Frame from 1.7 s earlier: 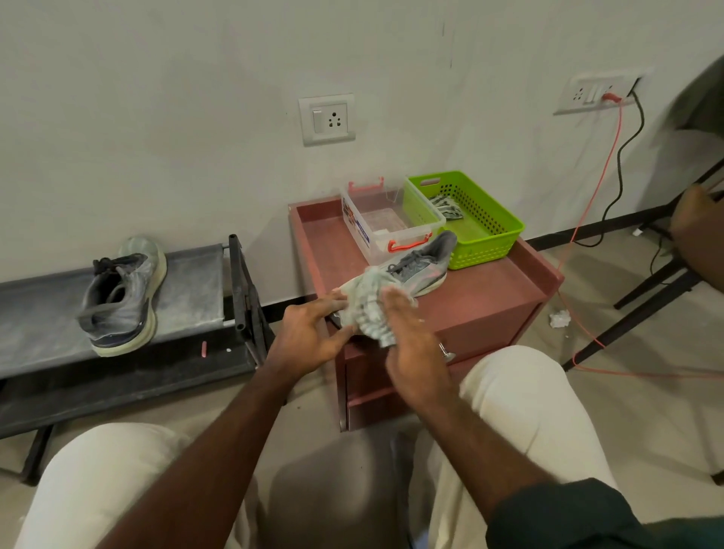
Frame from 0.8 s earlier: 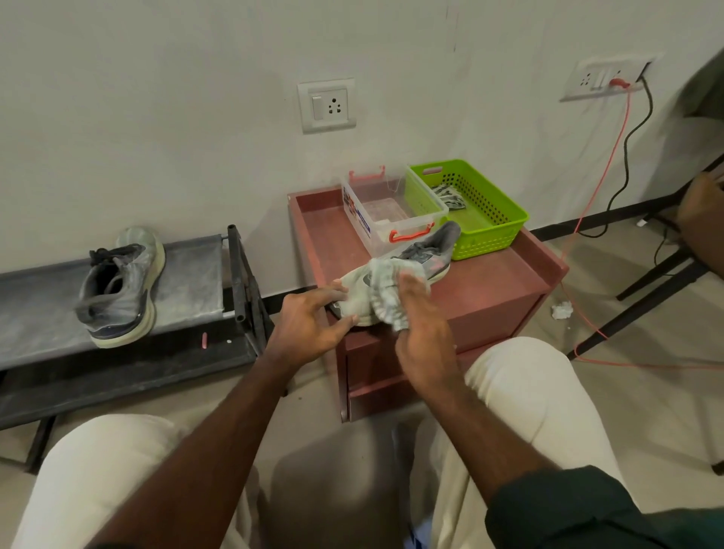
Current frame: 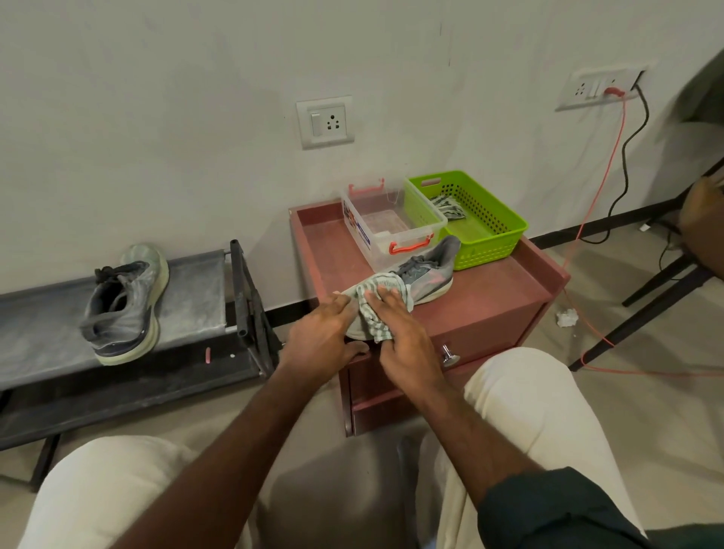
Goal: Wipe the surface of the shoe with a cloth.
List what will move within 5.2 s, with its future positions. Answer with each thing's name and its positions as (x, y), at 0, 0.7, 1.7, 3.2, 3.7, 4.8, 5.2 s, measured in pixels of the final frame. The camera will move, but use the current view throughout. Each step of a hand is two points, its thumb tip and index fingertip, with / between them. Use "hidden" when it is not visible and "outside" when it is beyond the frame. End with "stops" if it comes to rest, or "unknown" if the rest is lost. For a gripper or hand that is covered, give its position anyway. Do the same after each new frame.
gray sneaker with cream sole: (402, 284) (400, 301) (385, 290) (377, 300) (372, 290) (374, 276) (369, 281)
striped light blue cloth: (380, 304) (353, 309) (418, 294) (400, 257) (402, 241) (438, 260) (407, 263)
left hand: (367, 348)/(358, 301) (338, 322)/(340, 300) (342, 318)/(339, 303) (326, 288)/(317, 279) (347, 309)/(364, 260) (357, 298)/(343, 269) (356, 304)/(341, 277)
right hand: (397, 344)/(371, 293) (370, 330)/(345, 299) (442, 332)/(434, 286) (423, 273)/(417, 245) (426, 251)/(415, 243) (452, 282)/(445, 256) (427, 282)/(414, 262)

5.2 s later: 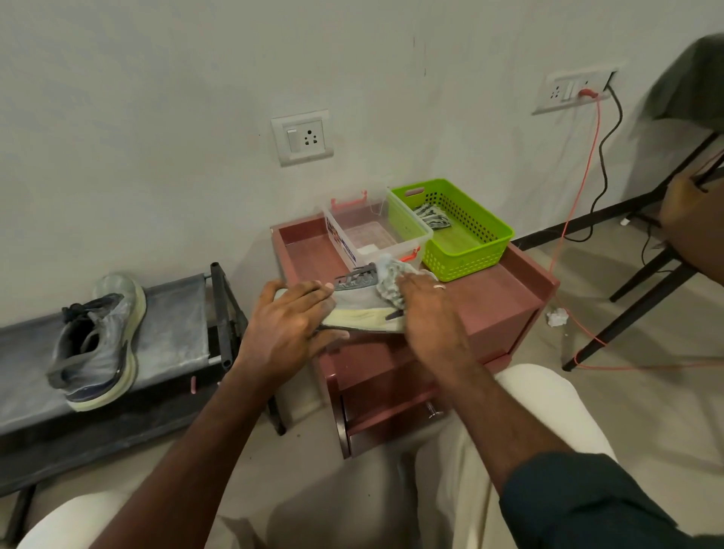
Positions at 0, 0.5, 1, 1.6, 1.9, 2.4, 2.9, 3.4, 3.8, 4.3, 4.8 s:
gray sneaker with cream sole: (356, 303) (357, 306) (357, 308) (385, 272) (381, 289) (346, 289) (356, 296) (353, 292) (346, 298) (351, 303) (351, 310)
striped light blue cloth: (395, 280) (403, 284) (395, 290) (469, 279) (453, 287) (425, 273) (417, 284) (405, 303) (384, 321) (422, 291) (387, 303)
left hand: (344, 329)/(328, 300) (344, 333)/(328, 303) (343, 338)/(331, 311) (329, 314)/(328, 276) (384, 330)/(364, 280) (356, 335)/(345, 283) (360, 341)/(373, 304) (374, 348)/(390, 304) (337, 343)/(350, 298) (347, 341)/(354, 307) (360, 355)/(365, 324)
right hand: (417, 299)/(403, 278) (414, 299)/(399, 282) (405, 313)/(389, 284) (458, 289)/(452, 270) (434, 287)/(437, 277) (430, 298)/(420, 263) (435, 297)/(424, 271) (416, 326)/(411, 308) (406, 350)/(386, 315) (424, 316)/(413, 291) (405, 328)/(390, 291)

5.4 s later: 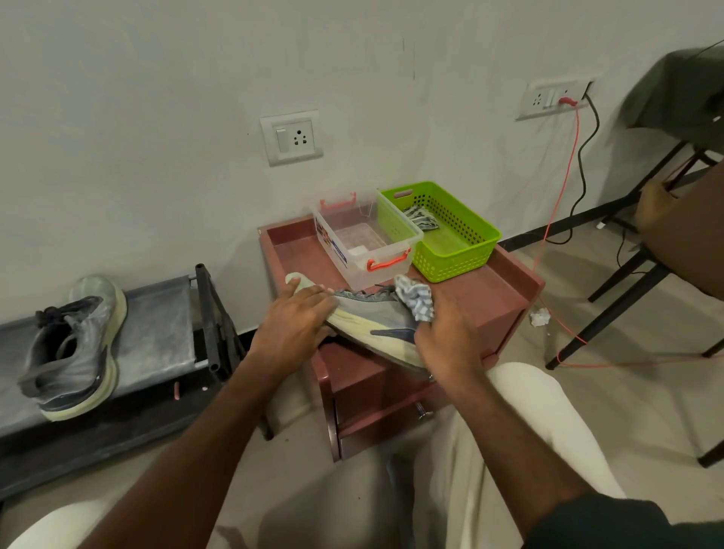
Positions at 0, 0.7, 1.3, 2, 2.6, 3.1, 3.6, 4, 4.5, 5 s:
gray sneaker with cream sole: (364, 319) (380, 326) (370, 322) (374, 319) (377, 323) (376, 318) (375, 316) (373, 292) stops
striped light blue cloth: (414, 298) (428, 291) (406, 296) (354, 316) (446, 284) (356, 315) (369, 324) (408, 286) stops
left hand: (327, 338)/(329, 306) (340, 333)/(337, 318) (336, 332)/(334, 319) (335, 337)/(334, 321) (336, 335)/(334, 323) (338, 333)/(335, 322) (338, 337)/(336, 323) (352, 327)/(339, 309) (327, 323)/(318, 282) (326, 319)/(322, 297)
right hand: (429, 318)/(418, 287) (446, 295)/(435, 278) (426, 307)/(408, 285) (383, 332)/(361, 308) (459, 295)/(454, 277) (379, 325)/(364, 311) (391, 334)/(373, 326) (426, 316)/(409, 281) (412, 319)/(402, 275) (411, 306)/(403, 297)

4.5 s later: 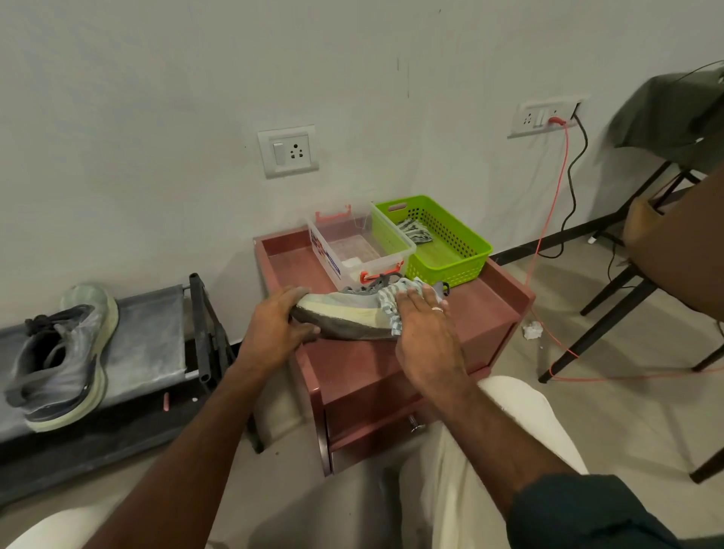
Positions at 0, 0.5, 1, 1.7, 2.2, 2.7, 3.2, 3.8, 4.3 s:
gray sneaker with cream sole: (364, 310) (364, 308) (371, 306) (370, 305) (380, 315) (376, 298) (350, 288) (338, 282) (346, 285)
striped light blue cloth: (396, 302) (399, 303) (375, 313) (389, 305) (461, 284) (473, 295) (430, 288) (367, 272) (387, 275)
left hand: (319, 335)/(312, 293) (319, 330)/(315, 308) (321, 327)/(317, 300) (320, 327)/(319, 299) (321, 337)/(316, 313) (326, 328)/(325, 285) (382, 324)/(368, 273) (363, 313)/(352, 281) (368, 319)/(353, 275)
right hand: (404, 331)/(394, 288) (403, 318)/(396, 309) (383, 333)/(375, 292) (392, 331)/(383, 293) (471, 294)/(461, 273) (451, 288)/(451, 277) (427, 277)/(417, 267) (386, 303)/(364, 255) (392, 304)/(381, 264)

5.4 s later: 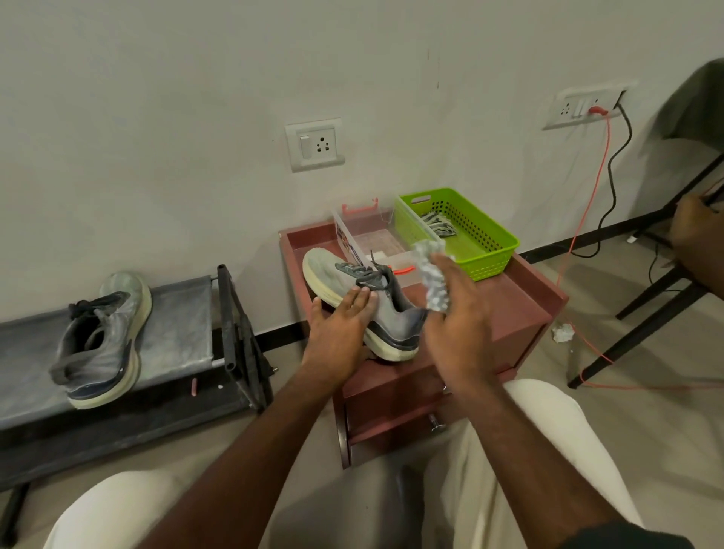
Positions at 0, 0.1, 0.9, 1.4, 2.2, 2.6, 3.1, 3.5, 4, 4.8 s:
gray sneaker with cream sole: (364, 301) (354, 295) (360, 301) (360, 295) (353, 311) (364, 324) (361, 311) (368, 319) (365, 316) (363, 315)
striped light blue cloth: (431, 275) (382, 306) (399, 324) (415, 318) (445, 290) (392, 320) (379, 304) (378, 315) (371, 308) (372, 301)
left hand: (376, 345)/(373, 288) (377, 344)/(374, 290) (375, 338)/(371, 289) (380, 343)/(358, 280) (333, 355)/(309, 300) (346, 377)/(320, 314) (341, 357)/(325, 313) (366, 375)/(329, 315) (354, 352)/(325, 309) (342, 349)/(322, 312)
right hand: (426, 307)/(416, 275) (390, 324)/(378, 294) (413, 342)/(393, 318) (403, 304)/(396, 299) (433, 311)/(429, 281) (401, 336)/(390, 307) (391, 330)/(378, 294) (388, 347)/(373, 305) (389, 333)/(375, 304) (377, 334)/(362, 302)

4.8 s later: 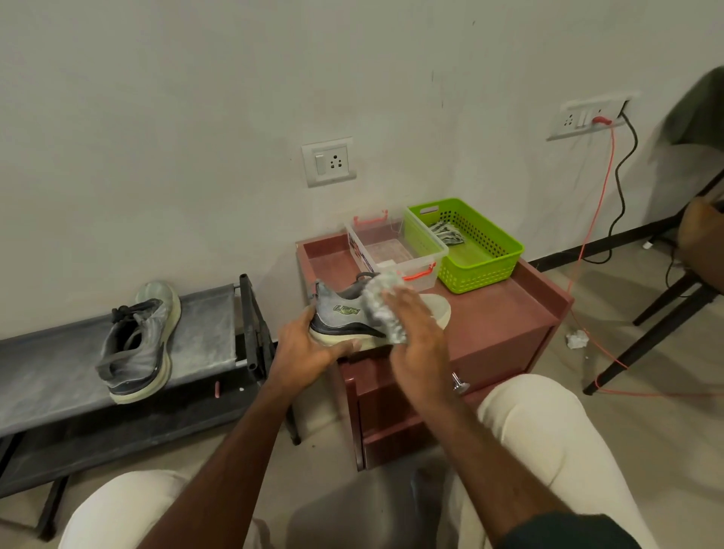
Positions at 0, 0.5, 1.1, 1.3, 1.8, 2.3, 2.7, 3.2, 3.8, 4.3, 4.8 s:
gray sneaker with cream sole: (376, 316) (370, 308) (363, 300) (363, 301) (367, 301) (369, 302) (370, 302) (368, 301) (363, 301) (374, 312) (376, 310)
striped light blue cloth: (384, 302) (372, 309) (376, 293) (400, 300) (361, 312) (454, 274) (442, 292) (360, 304) (369, 295) (381, 304) (369, 308)
left hand: (357, 347)/(338, 313) (351, 330)/(332, 307) (344, 315)/(335, 304) (342, 312)/(334, 302) (341, 306)/(334, 303) (339, 302)/(332, 301) (344, 311)/(337, 302) (344, 310)/(336, 300) (341, 301)/(332, 301) (353, 340)/(342, 307) (354, 340)/(343, 304)
right hand: (389, 333)/(375, 303) (401, 337)/(383, 298) (395, 328)/(383, 286) (409, 320)/(400, 291) (398, 330)/(372, 294) (459, 285)/(448, 268) (448, 290)/(442, 292) (378, 324)/(361, 292) (384, 300)/(376, 276) (382, 310)/(366, 292) (371, 325)/(352, 296)

